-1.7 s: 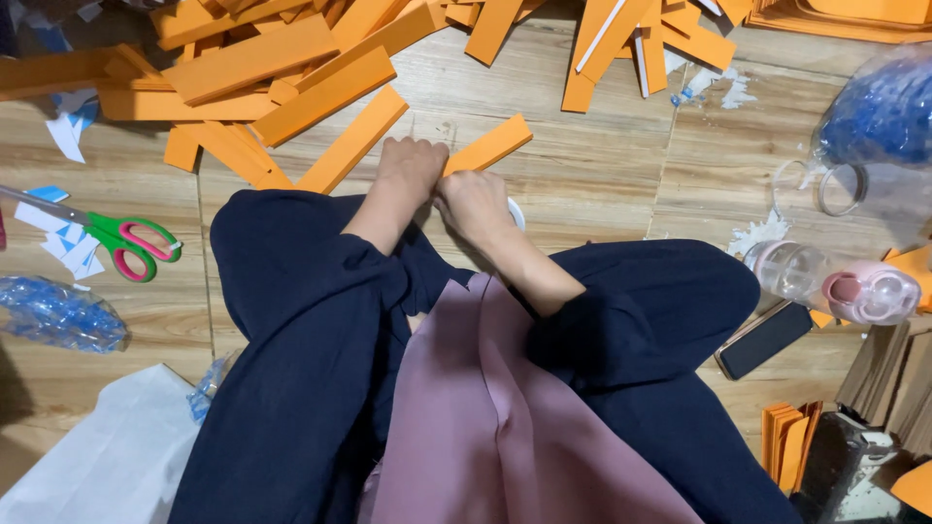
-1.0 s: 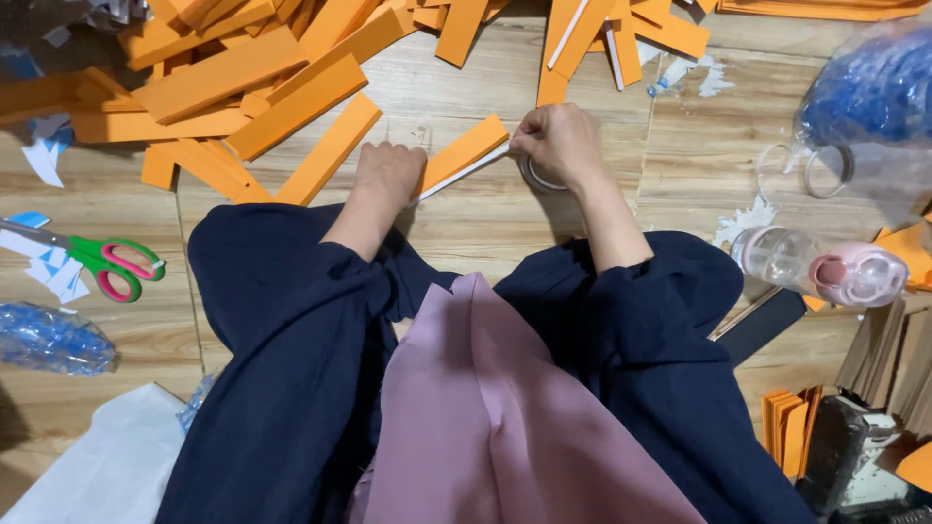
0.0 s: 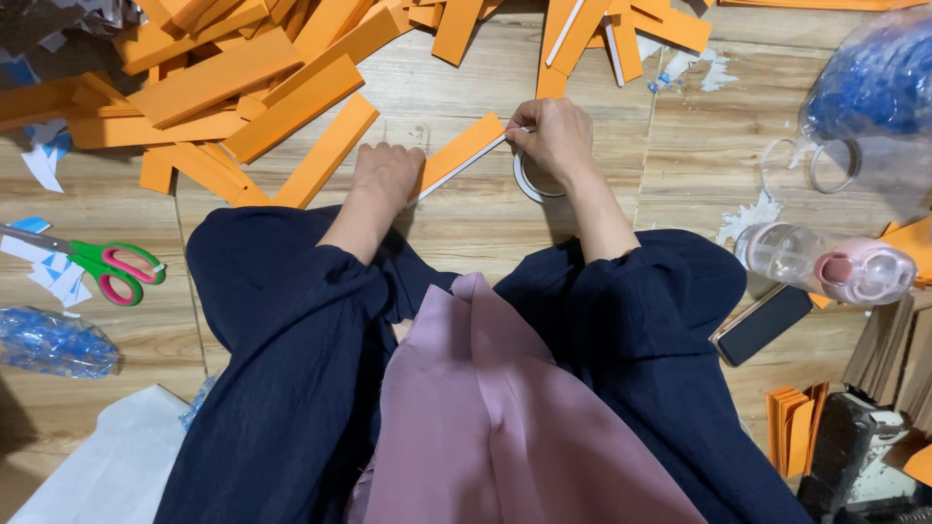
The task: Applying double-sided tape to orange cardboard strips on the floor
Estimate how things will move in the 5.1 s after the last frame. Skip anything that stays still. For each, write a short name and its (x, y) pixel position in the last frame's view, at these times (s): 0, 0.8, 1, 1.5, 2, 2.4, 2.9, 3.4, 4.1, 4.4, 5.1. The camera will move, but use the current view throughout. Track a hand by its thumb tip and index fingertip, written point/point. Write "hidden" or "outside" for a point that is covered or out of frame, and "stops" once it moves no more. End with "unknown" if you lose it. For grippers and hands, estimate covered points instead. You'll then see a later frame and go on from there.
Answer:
white double-sided tape roll: (542, 173) (539, 174) (539, 177) (572, 173) (535, 213) (522, 217) (515, 218) (559, 120) (528, 217) (521, 216) (509, 223)
orange cardboard strip: (454, 154) (454, 154) (455, 152) (444, 151) (417, 162) (374, 186) (416, 173) outside outside outside hidden
orange cardboard strip: (326, 151) (326, 151) (326, 151) (326, 151) (326, 151) (326, 151) (326, 151) (331, 146) (436, 151) (436, 151) (438, 141)
left hand: (396, 176)/(413, 162) (396, 176)/(412, 164) (397, 172)/(410, 158) (523, 213)/(509, 146) (493, 211)/(466, 146) (466, 217)/(415, 159) (483, 226)/(448, 163) (357, 175)/(298, 126) (485, 134)/(493, 146) (506, 169)/(500, 173) (401, 179)/(397, 160)
right hand: (510, 135)/(513, 133) (509, 134)/(512, 130) (512, 129)/(518, 128) (520, 142)/(519, 146) (483, 179)/(486, 152) (486, 167)/(493, 162) (469, 184)/(479, 178) (562, 42)/(578, 28) (520, 144)/(530, 85) (517, 146)/(518, 91) (481, 195)/(485, 191)

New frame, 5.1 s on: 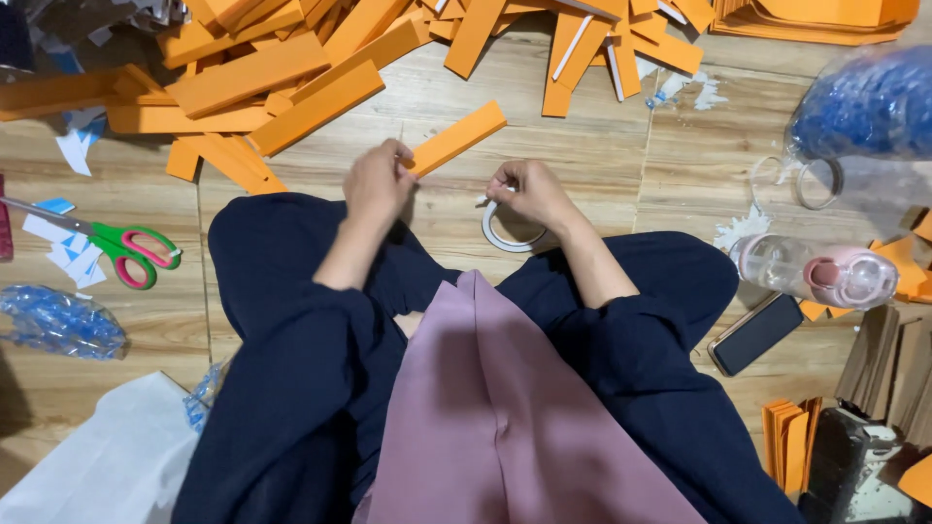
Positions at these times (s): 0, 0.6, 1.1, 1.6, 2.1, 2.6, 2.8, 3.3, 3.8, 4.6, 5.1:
white double-sided tape roll: (514, 223) (452, 216) (449, 216) (450, 216) (447, 219) (448, 219) (452, 213) (535, 166) stops
right hand: (488, 195)/(492, 192) (421, 184)/(426, 180) (423, 180)/(428, 177) (422, 184)/(424, 180) (417, 182)/(424, 179) (418, 182)/(427, 179) (418, 181)/(422, 172) (499, 141)/(506, 139) (518, 128)/(524, 127) (522, 122)/(526, 126) (519, 120)/(526, 124)

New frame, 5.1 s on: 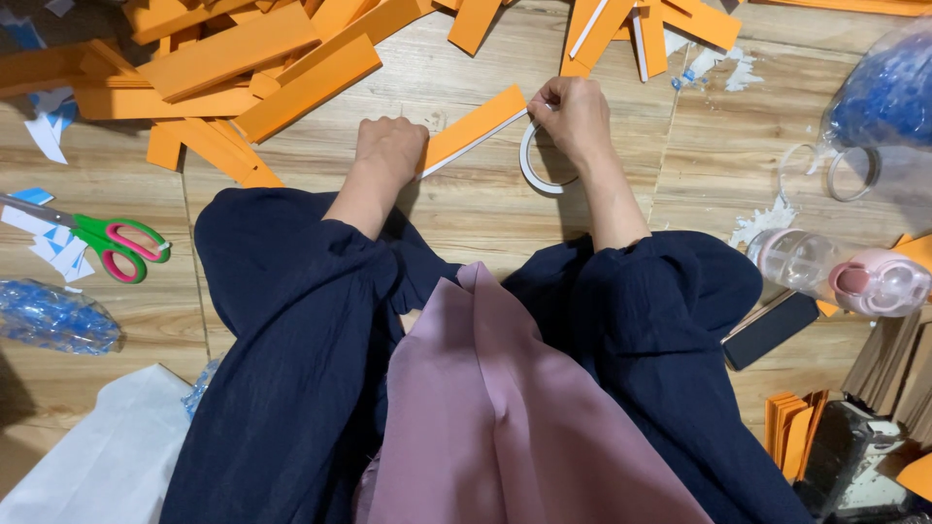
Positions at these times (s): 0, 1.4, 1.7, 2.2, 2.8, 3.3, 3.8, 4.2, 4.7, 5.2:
white double-sided tape roll: (549, 162) (535, 189) (572, 172) (540, 199) (540, 136) (523, 211) (537, 182) (512, 210) (478, 219) (477, 218)
orange cardboard strip: (470, 130) (447, 143) (444, 146) (451, 142) outside hidden hidden hidden hidden hidden
orange cardboard strip: (309, 89) (309, 89) (309, 89) (309, 89) (361, 113) (359, 109) (465, 115) (499, 139) stops
left hand: (406, 163)/(416, 143) (533, 200)/(519, 128) (529, 211)/(514, 142) (380, 99)/(379, 82) (318, 129)/(332, 118) (345, 136)/(326, 113) (432, 144)/(427, 129) (455, 165)/(456, 155) (443, 167)/(440, 168) (431, 172)/(437, 170)
right hand: (533, 105)/(540, 110) (522, 135)/(525, 138) (524, 134)/(516, 135) (487, 169)/(484, 148) (540, 67)/outside (501, 169)/(508, 125) (534, 161)/(535, 139) (489, 175)/(491, 168) (446, 181)/(455, 182) (445, 180)/(454, 184)

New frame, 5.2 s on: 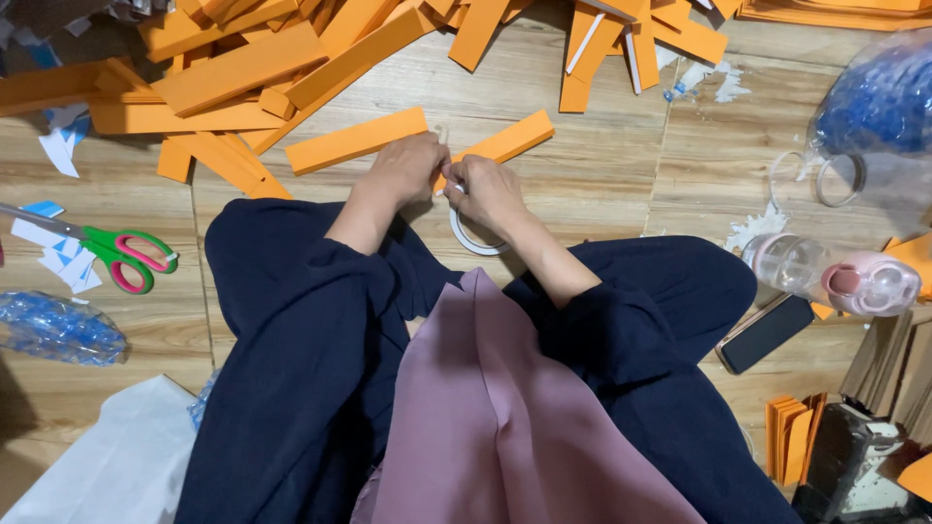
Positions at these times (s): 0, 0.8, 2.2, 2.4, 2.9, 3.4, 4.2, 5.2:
white double-sided tape roll: (479, 226) (543, 166) (588, 163) (583, 173) (598, 167) (559, 213) (545, 231) (451, 232)
orange cardboard strip: (497, 148) (496, 151) (498, 151) (499, 149) (466, 172) (466, 166) outside outside
orange cardboard strip: (357, 141) (357, 141) (357, 141) (357, 141) (357, 141) (359, 135) (462, 152) (466, 141)
left hand: (434, 182)/(439, 180) (438, 165)/(450, 161) (439, 162)/(447, 160) (437, 167)/(445, 159) (539, 214)/(530, 147) (434, 151)/(436, 125) (457, 175)/(444, 159) (411, 190)/(420, 180)
right hand: (448, 190)/(457, 193) (511, 158)/(519, 153) (555, 133)/(563, 129) (556, 130)/(564, 131) (533, 153)/(541, 151) (492, 199)/(496, 164) (500, 172)/(522, 134) (419, 196)/(425, 194)

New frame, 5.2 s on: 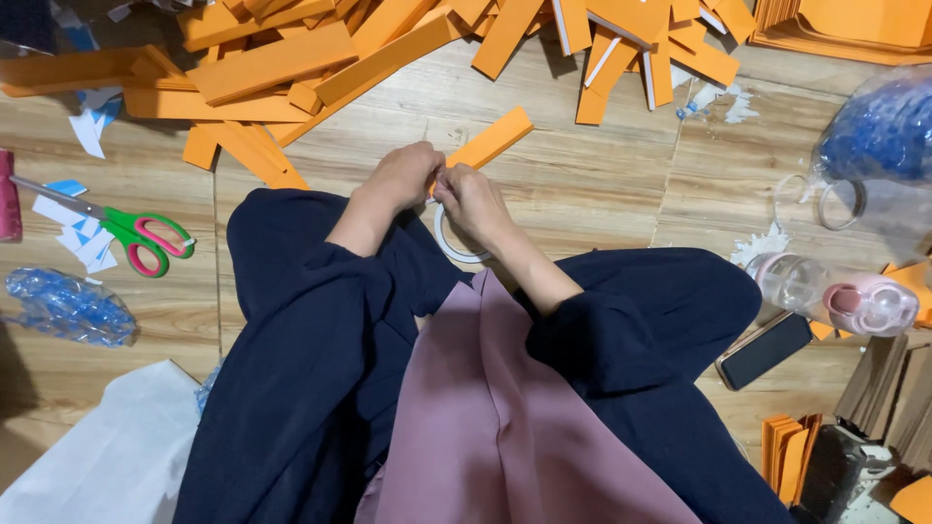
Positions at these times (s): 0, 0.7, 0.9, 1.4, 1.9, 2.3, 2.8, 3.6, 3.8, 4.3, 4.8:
white double-sided tape roll: (465, 233) (468, 229) (467, 231) (464, 231) (535, 166) (563, 166) (565, 171) (559, 179) (555, 189) (567, 207) (583, 114)
orange cardboard strip: (482, 147) (484, 147) (485, 148) (484, 149) (480, 153) (483, 151) (485, 151) (476, 148) (463, 164) (467, 152) outside
orange cardboard strip: (384, 60) (384, 60) (384, 60) (384, 60) (384, 60) (384, 60) (384, 60) (384, 60) (384, 60) (384, 60) (431, 60)
left hand: (427, 191)/(437, 181) (421, 199)/(442, 164) (418, 200)/(442, 165) (422, 203)/(440, 166) (433, 168)/(446, 160) (434, 170)/(443, 162) (430, 174)/(441, 162) (467, 155)/(475, 130) (537, 207)/(529, 142) (469, 130)/(476, 107) (420, 75)/(403, 85)
right hand: (435, 196)/(442, 195) (434, 192)/(443, 192) (437, 194)/(445, 193) (437, 192)/(444, 194) (499, 158)/(508, 149) (529, 140)/(537, 136) (537, 132)/(542, 133) (536, 135)/(541, 133) (527, 147)/(535, 146) (517, 177)/(509, 126) (597, 40)/outside

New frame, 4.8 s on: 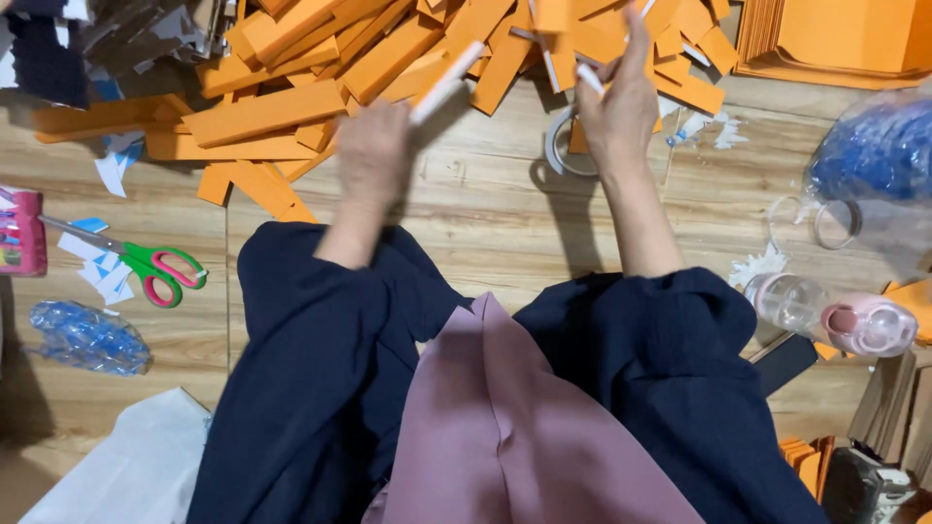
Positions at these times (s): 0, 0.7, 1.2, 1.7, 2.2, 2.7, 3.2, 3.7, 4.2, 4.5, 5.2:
white double-sided tape roll: (575, 143) (530, 242) (543, 240) (542, 263) (563, 237) (558, 179) (499, 250) (477, 249) (500, 265) (518, 263) (480, 251)
orange cardboard strip: (430, 95) (482, 219) (488, 248) (483, 271) (505, 233) (510, 23) hidden hidden hidden hidden hidden
orange cardboard strip: hidden (347, 136) (347, 136) (347, 136) (356, 136) (410, 170) (465, 186) (488, 187) stops
wide orange cardboard strip: (265, 112) (265, 112) (272, 107) (254, 132) (223, 106) stops
left hand: (418, 109)/(403, 119) (460, 214)/(454, 210) (277, 121)/(272, 115) (267, 143)/(254, 128) (345, 155)/(335, 135) (410, 177)/(404, 170) (420, 206)/(416, 191) (443, 210)/(453, 211) (444, 234)/(445, 218) (465, 272)/(446, 264) (424, 204)/(432, 196)
right hand: (586, 73)/(636, 13) (484, 222)/(494, 219) (497, 241)/(495, 243) (487, 271)/(493, 264) (512, 252)/(515, 245) (546, 162)/(553, 141) (481, 214)/(483, 216) (469, 219)/(465, 220) (481, 235)/(485, 235) (502, 220)/(506, 223) (452, 219)/(456, 216)

